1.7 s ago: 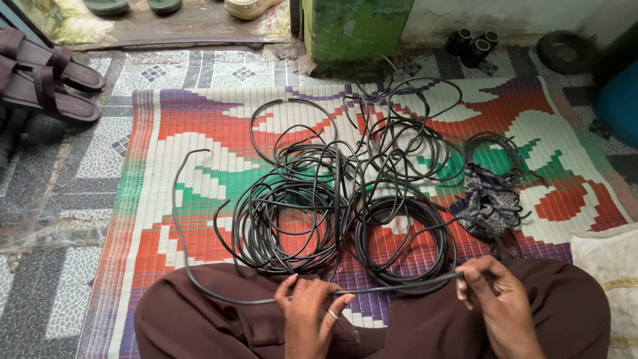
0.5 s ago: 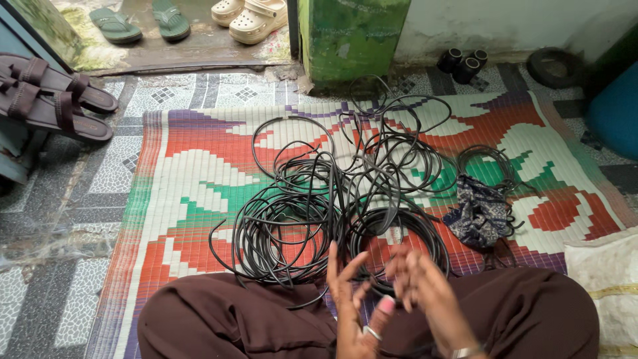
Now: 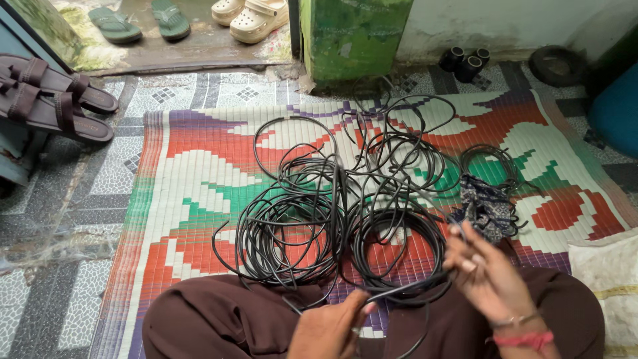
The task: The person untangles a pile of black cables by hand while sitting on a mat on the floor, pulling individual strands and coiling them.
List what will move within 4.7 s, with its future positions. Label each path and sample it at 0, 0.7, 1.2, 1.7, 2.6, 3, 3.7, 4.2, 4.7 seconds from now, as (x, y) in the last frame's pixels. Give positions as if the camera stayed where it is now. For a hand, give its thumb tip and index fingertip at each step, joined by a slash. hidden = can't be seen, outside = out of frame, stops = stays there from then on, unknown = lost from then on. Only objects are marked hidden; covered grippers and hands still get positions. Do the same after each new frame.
long black cable: (409, 286) (409, 280) (417, 265) (413, 262) (408, 265) (398, 255) (411, 255) (390, 243) (427, 264)
left hand: (363, 315)/(359, 304) (382, 313)/(381, 295) (377, 306)/(377, 286) (369, 303)/(370, 285) (362, 302)/(368, 280) (351, 292)/(361, 268) (350, 284)/(351, 271) (315, 259)/(319, 243) (386, 285)/(397, 256)
right hand: (466, 225)/(451, 234) (425, 198)/(406, 202) (403, 173)/(397, 168) (396, 158)/(383, 162) (369, 182)/(369, 181) (404, 147)/(394, 145) (435, 155)/(425, 158) (483, 213)/(489, 205) (462, 259)/(463, 258)

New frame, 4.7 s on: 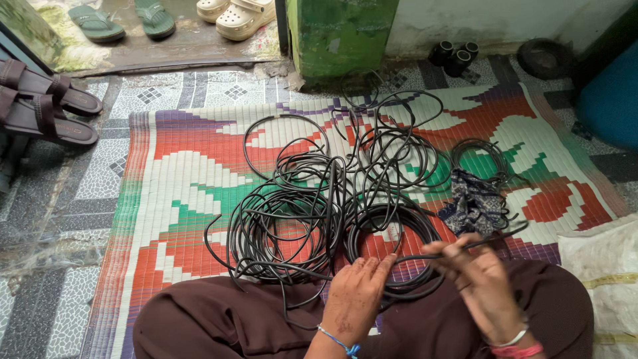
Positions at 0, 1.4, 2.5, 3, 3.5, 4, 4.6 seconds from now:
long black cable: (419, 257) (226, 179) (268, 270) (281, 263) (284, 263) (285, 263) (318, 267)
left hand: (379, 279)/(389, 250) (150, 272)/(155, 252) (148, 285)/(156, 270) (180, 268)/(172, 265) (156, 275)/(146, 276) (199, 274)/(104, 326) (256, 307)/(277, 274)
right hand: (453, 251)/(454, 250) (322, 200)/(303, 185) (322, 264)/(329, 266) (356, 257)/(363, 271) (371, 251)/(376, 266) (363, 255)/(351, 248) (366, 260)/(351, 254)

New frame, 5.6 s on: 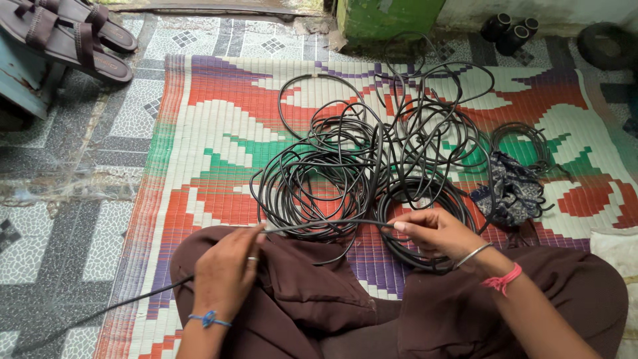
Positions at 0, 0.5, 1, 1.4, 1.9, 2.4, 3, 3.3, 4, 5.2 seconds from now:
long black cable: (334, 222) (360, 243) (352, 215) (358, 232) (367, 255) (386, 254) (377, 266) (377, 268) (383, 248) (383, 272)
left hand: (262, 243)/(265, 223) (355, 244)/(352, 240) (330, 221)/(328, 219) (329, 235)/(324, 228) (350, 267)/(337, 257) (360, 262)/(346, 260) (386, 275)/(368, 269) (355, 277)/(338, 281) (357, 257)/(353, 249) (377, 287)/(362, 270)
right hand: (400, 228)/(389, 234) (372, 249)/(356, 245) (387, 241)/(375, 207) (399, 244)/(375, 229) (419, 261)/(390, 248) (431, 260)/(418, 247) (395, 276)/(386, 265) (400, 262)/(400, 252) (407, 249)/(409, 244) (406, 269)/(400, 249)

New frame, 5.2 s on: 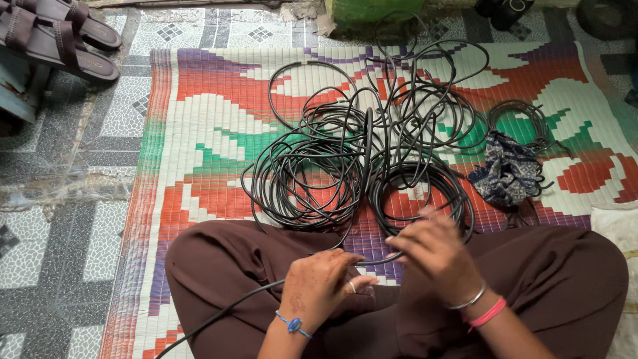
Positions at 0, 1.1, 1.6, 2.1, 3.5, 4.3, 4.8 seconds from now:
long black cable: (377, 262) (379, 253) (387, 239) (384, 247) (379, 271) (372, 290) (374, 278)
left hand: (371, 278)/(355, 261) (373, 262)/(359, 261) (376, 257)/(362, 241) (374, 256)/(382, 236) (367, 269)/(357, 270) (375, 296)/(347, 289) (356, 286)/(335, 289)
right hand: (400, 258)/(393, 238) (394, 256)/(387, 241) (420, 243)/(421, 231) (399, 254)/(391, 241) (387, 278)/(386, 272) (386, 296)/(385, 287) (392, 284)/(401, 276)

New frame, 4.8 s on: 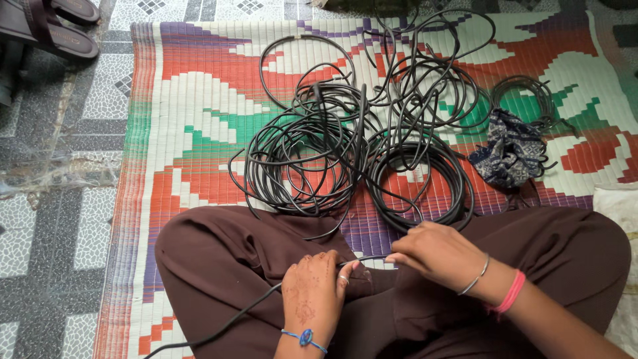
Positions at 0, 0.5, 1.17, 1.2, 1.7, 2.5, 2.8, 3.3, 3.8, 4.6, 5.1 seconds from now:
long black cable: (373, 257) (373, 244) (368, 241) (367, 241) (375, 236) (397, 233) (408, 244) (402, 235) (397, 222) (405, 231) (392, 224)
left hand: (355, 265)/(334, 268) (364, 244)/(342, 244) (359, 247)/(333, 245) (361, 249)/(335, 246) (377, 251)/(368, 240) (382, 252)/(380, 248) (391, 252)/(413, 263) (389, 270)/(407, 274) (376, 254)/(391, 254) (391, 260)/(384, 255) (386, 243)/(396, 255)
right hand: (391, 262)/(400, 255) (381, 252)/(388, 244) (396, 241)/(399, 236) (396, 240)/(399, 234) (388, 244)/(377, 232) (385, 247)/(376, 206) (381, 212)/(381, 185) (414, 176)/(402, 187) (438, 164)/(424, 167) (427, 170)/(412, 177) (398, 194)/(388, 204)

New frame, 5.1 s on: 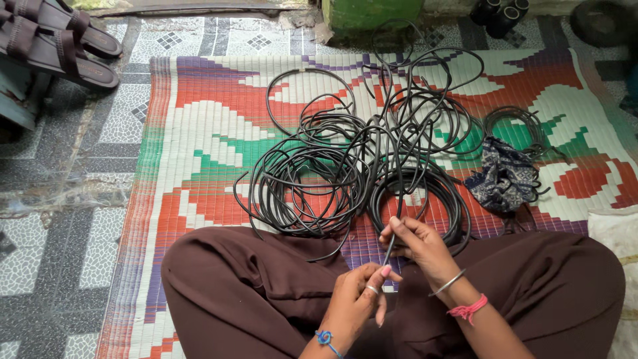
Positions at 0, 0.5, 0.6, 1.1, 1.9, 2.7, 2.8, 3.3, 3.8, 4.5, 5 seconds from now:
long black cable: (390, 249) (392, 245) (389, 239) (407, 246) (408, 254) (374, 220) (374, 217) (361, 213) (381, 197) (354, 227) (355, 216)
left hand: (385, 269)/(395, 281) (378, 273)/(378, 283) (378, 265)/(377, 269) (391, 283)/(385, 279) (407, 277)/(407, 293) (336, 229)/(343, 221) (336, 238)/(337, 223) (334, 258)/(345, 241) (324, 242)/(306, 222) (313, 235)/(300, 210) (361, 263)/(318, 236)
right hand: (396, 219)/(386, 229) (414, 201)/(402, 206) (414, 202)/(401, 206) (419, 161)/(401, 170) (408, 200)/(385, 212) (408, 239)/(388, 246) (407, 231)/(388, 240) (387, 218)/(376, 213) (443, 201)/(426, 194) (387, 234)/(384, 229) (374, 224)/(358, 225)

